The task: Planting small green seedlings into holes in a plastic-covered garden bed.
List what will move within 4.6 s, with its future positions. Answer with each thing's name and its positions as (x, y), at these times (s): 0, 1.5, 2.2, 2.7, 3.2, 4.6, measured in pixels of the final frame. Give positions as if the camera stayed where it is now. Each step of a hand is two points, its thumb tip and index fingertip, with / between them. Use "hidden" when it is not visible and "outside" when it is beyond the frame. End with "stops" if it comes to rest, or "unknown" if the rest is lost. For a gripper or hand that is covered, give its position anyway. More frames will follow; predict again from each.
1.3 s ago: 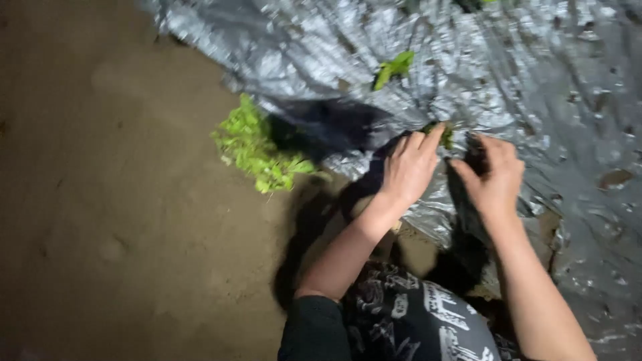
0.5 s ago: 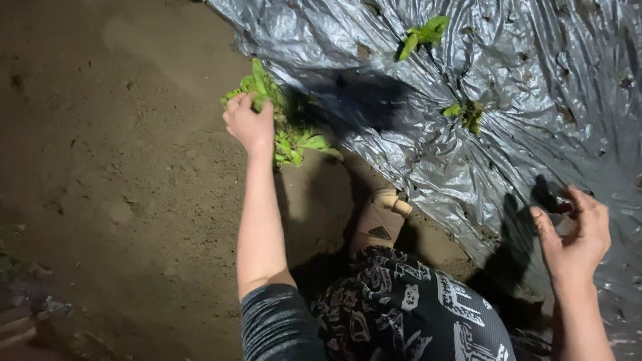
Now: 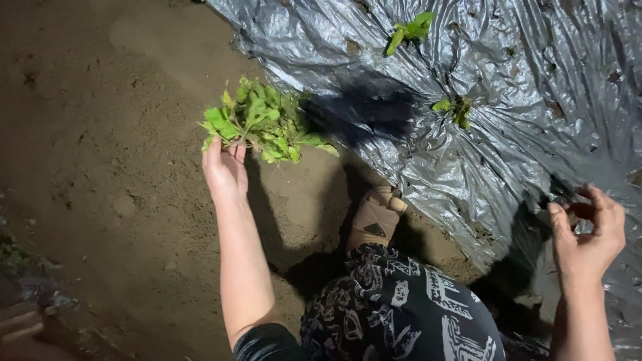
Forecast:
green seedling with ragged leaves: (233, 124) (374, 130) (410, 140) (514, 137) (482, 152) outside
left hand: (219, 138)/(217, 134) (361, 152)/(348, 128) (391, 165)/(392, 150) (315, 145)/(323, 134) (443, 169)/(450, 162) (520, 52)/(551, 28)
right hand: (556, 204)/(587, 188) (387, 152)/(395, 149) (416, 158)/(409, 159) (509, 152)/(510, 162) (479, 181)/(477, 178) outside

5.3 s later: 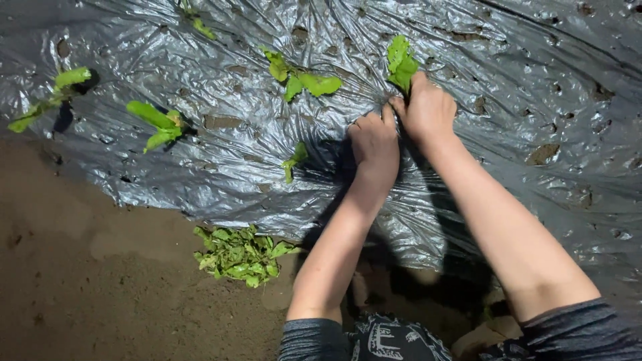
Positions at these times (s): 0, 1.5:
green seedling with ragged leaves: (402, 66) (397, 110)
left hand: (378, 121)/(385, 104) (377, 133)/(377, 136)
right hand: (396, 104)/(415, 93) (399, 125)/(401, 118)

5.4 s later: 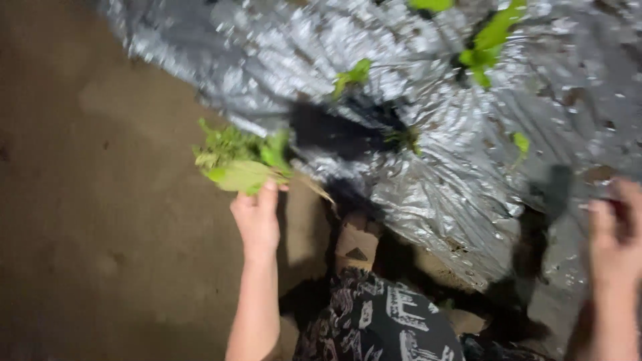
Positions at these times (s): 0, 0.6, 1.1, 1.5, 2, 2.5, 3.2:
green seedling with a broad yellowish leaf: (256, 172) (618, 136) outside outside outside outside outside
left hand: (274, 182)/(275, 186) (572, 115)/(599, 74) outside outside outside outside outside

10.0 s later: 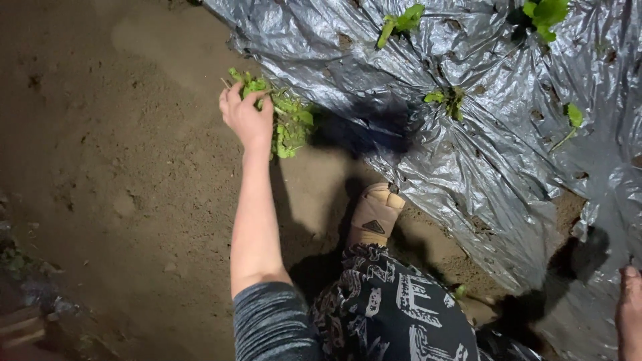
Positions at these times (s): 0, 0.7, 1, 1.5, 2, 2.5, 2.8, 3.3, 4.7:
small narrow-leaved green seedling: (246, 88) (396, 164) (532, 203) (608, 180) outside outside outside outside outside
left hand: (267, 98)/(266, 95) (406, 146)/(414, 152) (544, 203)/(538, 190) (632, 145)/outside outside outside outside outside (630, 68)/outside
right hand: (630, 267)/(617, 268) (585, 247)/(598, 235) (548, 194)/(551, 178) (608, 198)/(612, 195) outside outside outside outside outside

